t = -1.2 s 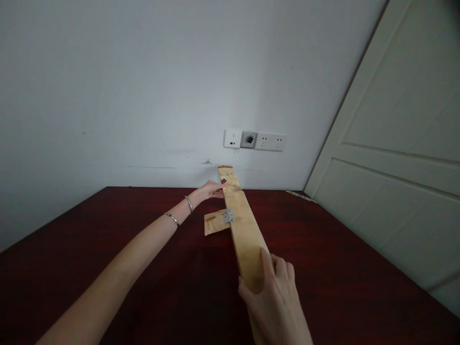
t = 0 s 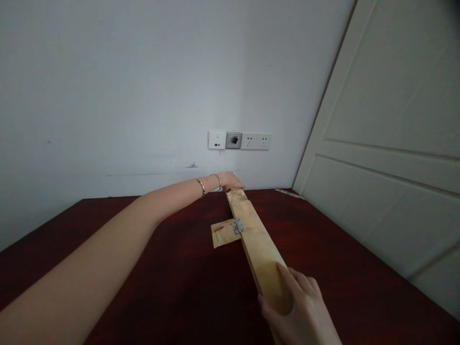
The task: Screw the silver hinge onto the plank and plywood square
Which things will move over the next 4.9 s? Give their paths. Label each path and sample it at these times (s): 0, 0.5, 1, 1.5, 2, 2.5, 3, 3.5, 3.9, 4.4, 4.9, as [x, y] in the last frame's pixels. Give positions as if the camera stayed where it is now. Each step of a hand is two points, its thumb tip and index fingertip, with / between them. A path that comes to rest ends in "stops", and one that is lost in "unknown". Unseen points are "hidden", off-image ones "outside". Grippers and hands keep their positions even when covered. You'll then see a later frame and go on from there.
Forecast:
wooden plank with hinged plywood square: [257, 241] [300, 243] stops
black and yellow screwdriver: [239, 227] [239, 227] [239, 227] [239, 227] [239, 227] [239, 227] [239, 227] [239, 221] [241, 218] [289, 201] hidden
right hand: [267, 292]/[275, 265] [313, 288]/[320, 270] [315, 286]/[321, 271] [315, 284]/[319, 268] [316, 281]/[320, 265] [315, 278]/[322, 256] [254, 224]/[255, 217] [230, 216]/[235, 212] [235, 212]/[237, 209] [283, 198]/[286, 195] unknown

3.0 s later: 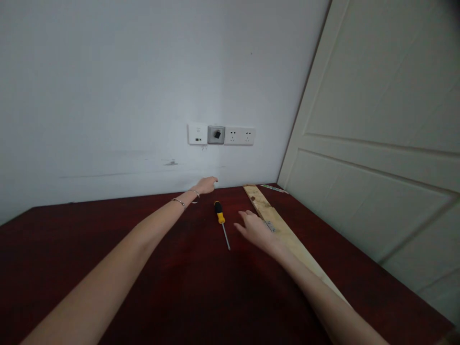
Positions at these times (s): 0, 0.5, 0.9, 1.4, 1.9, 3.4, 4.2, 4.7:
black and yellow screwdriver: [221, 219] [220, 223] [222, 220] [273, 197] hidden [277, 205] stops
left hand: [211, 186]/[217, 182] [194, 204]/[197, 199] [193, 203]/[197, 199] [193, 203]/[197, 199] [193, 203]/[197, 199] [178, 211]/[179, 206] stops
right hand: [237, 223]/[239, 216] [213, 216]/[219, 211] [218, 212]/[221, 208] [267, 194]/[271, 190] unknown

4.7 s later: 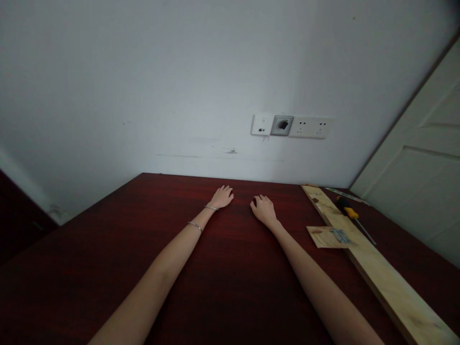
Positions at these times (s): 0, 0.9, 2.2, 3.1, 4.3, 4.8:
wooden plank with hinged plywood square: [364, 252] [364, 252] [376, 262] [374, 245] [253, 238] [254, 237]
left hand: [233, 195]/[232, 190] [232, 195]/[232, 190] [337, 212]/[329, 214] [318, 183]/[320, 187] [233, 187]/[236, 187] [239, 186]/[241, 186]
right hand: [252, 202]/[255, 198] [265, 192]/[268, 185] [393, 310]/[399, 290] [391, 301]/[396, 283] [254, 280]/[259, 266] [255, 280]/[260, 265]

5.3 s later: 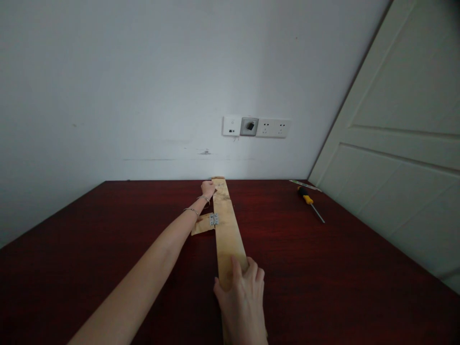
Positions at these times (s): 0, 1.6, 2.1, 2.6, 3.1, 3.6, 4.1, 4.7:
black and yellow screwdriver: [308, 200] [308, 200] [308, 197] [283, 171] [236, 176] [221, 180] [218, 184] [217, 187]
left hand: [217, 187]/[219, 186] [212, 195]/[210, 198] [217, 199]/[215, 201] stops

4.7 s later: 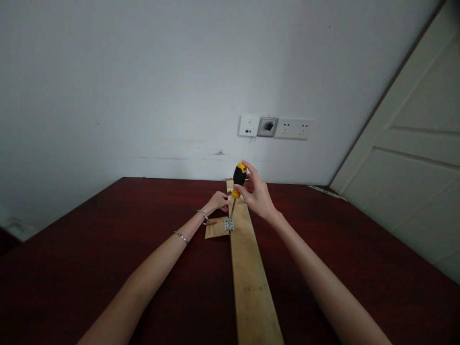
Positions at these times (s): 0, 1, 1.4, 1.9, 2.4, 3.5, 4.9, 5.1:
right hand: [237, 186]/[242, 162] [236, 187]/[240, 163] [234, 189]/[238, 164] [232, 190]/[237, 167] [236, 189]/[238, 164] [227, 181]/[227, 170] stops

